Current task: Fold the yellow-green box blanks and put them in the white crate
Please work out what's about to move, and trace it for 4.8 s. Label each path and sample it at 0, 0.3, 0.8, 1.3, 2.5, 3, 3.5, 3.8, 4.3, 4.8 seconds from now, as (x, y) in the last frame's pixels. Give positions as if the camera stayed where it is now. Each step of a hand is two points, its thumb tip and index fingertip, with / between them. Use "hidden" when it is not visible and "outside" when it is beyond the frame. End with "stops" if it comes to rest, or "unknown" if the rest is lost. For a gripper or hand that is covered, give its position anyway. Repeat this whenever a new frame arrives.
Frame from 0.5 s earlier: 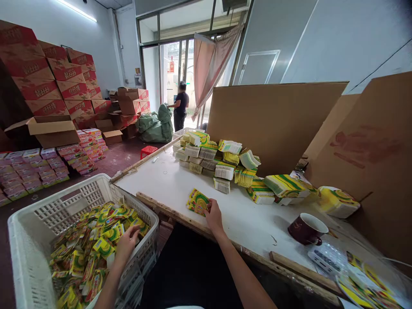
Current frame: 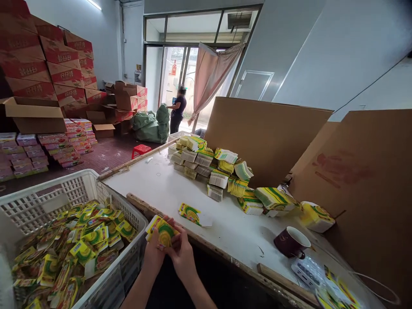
yellow-green box blank: (163, 232) (163, 235) (156, 244) (157, 244) (184, 254) (184, 247) (187, 248) (189, 252) (187, 252) (186, 250)
left hand: (158, 226)/(167, 218) (160, 229)/(169, 224) (156, 230)/(159, 232) unknown
right hand: (166, 244)/(172, 227) (165, 249)/(172, 232) (164, 252)/(169, 239) (159, 260)/(159, 247) (196, 255)/(185, 253) (191, 252)/(185, 244) (201, 248)/(210, 231) (198, 246)/(196, 237) (188, 251)/(187, 254) (192, 256)/(186, 250)

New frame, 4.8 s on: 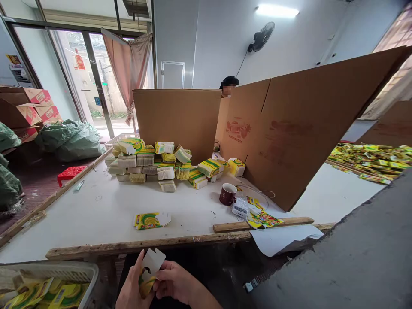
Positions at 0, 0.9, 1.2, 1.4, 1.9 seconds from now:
yellow-green box blank: (149, 274) (145, 275) (151, 283) (150, 283) (145, 257)
left hand: (147, 279)/(142, 253) (152, 278)/(140, 267) (149, 294)/(147, 276) (159, 303)/(155, 277) (133, 265)/(126, 267)
right hand: (154, 278)/(150, 273) (151, 276)/(146, 276) (149, 283)/(143, 284) (152, 290)/(144, 275) (153, 263)/(147, 246)

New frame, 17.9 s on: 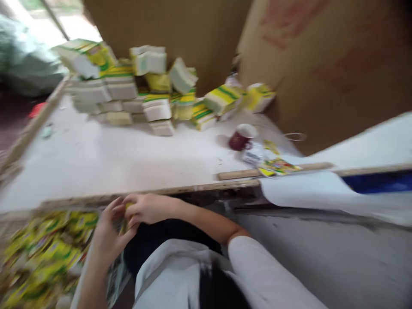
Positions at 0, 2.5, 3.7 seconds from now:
yellow-green box blank: (127, 215) (98, 230) hidden
left hand: (137, 221)/(121, 200) (84, 242)/(92, 230) (44, 308)/outside

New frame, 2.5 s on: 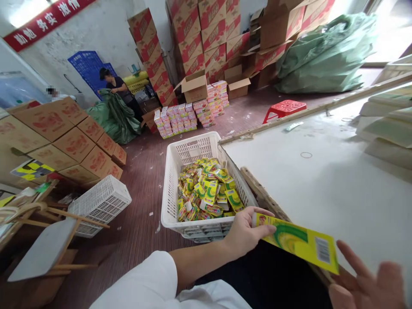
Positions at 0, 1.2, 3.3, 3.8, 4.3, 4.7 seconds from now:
left hand: (290, 237)/(278, 223) (201, 196)/(195, 188) unknown

